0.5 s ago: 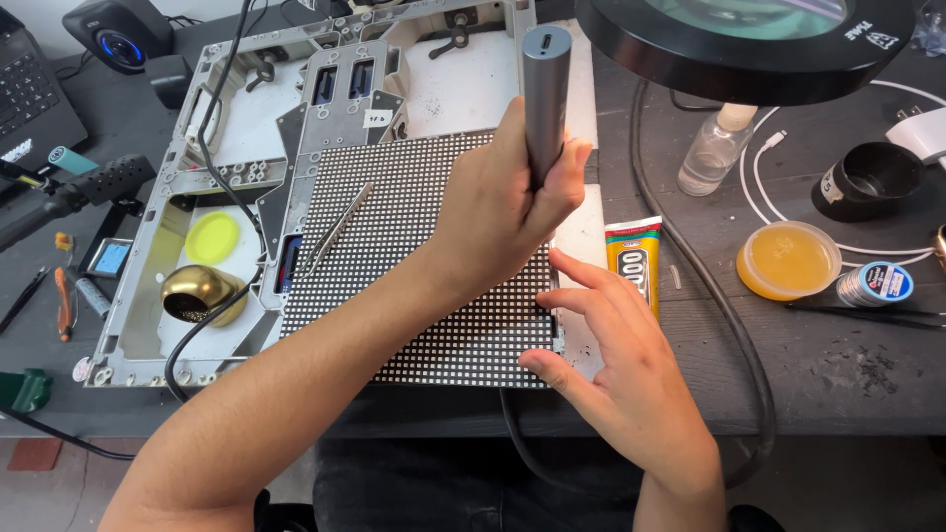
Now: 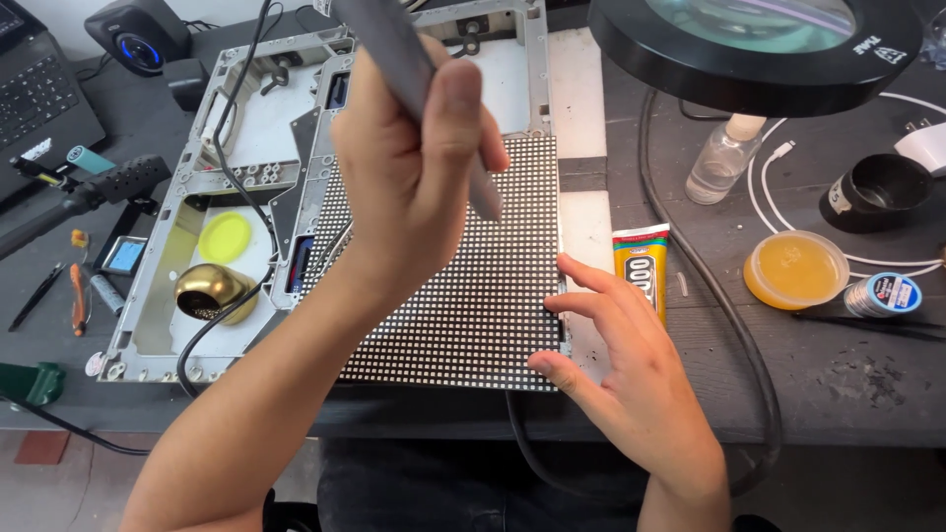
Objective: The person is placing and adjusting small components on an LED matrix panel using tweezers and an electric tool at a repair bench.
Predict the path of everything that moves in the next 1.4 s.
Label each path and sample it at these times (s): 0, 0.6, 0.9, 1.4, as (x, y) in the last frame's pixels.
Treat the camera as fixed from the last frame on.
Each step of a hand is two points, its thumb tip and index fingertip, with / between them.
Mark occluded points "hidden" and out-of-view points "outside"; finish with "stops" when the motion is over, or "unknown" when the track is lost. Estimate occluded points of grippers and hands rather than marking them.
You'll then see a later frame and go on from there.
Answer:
gray electric screwdriver: (417, 81) (335, 235) (522, 330) (788, 188)
left hand: (458, 80)/(464, 99) (375, 231)/(396, 228) (555, 377)/(569, 325) (471, 260)/(489, 235)
right hand: (536, 357)/(547, 309) (525, 364)/(551, 278) (564, 381)/(570, 334) (704, 303)/(680, 270)

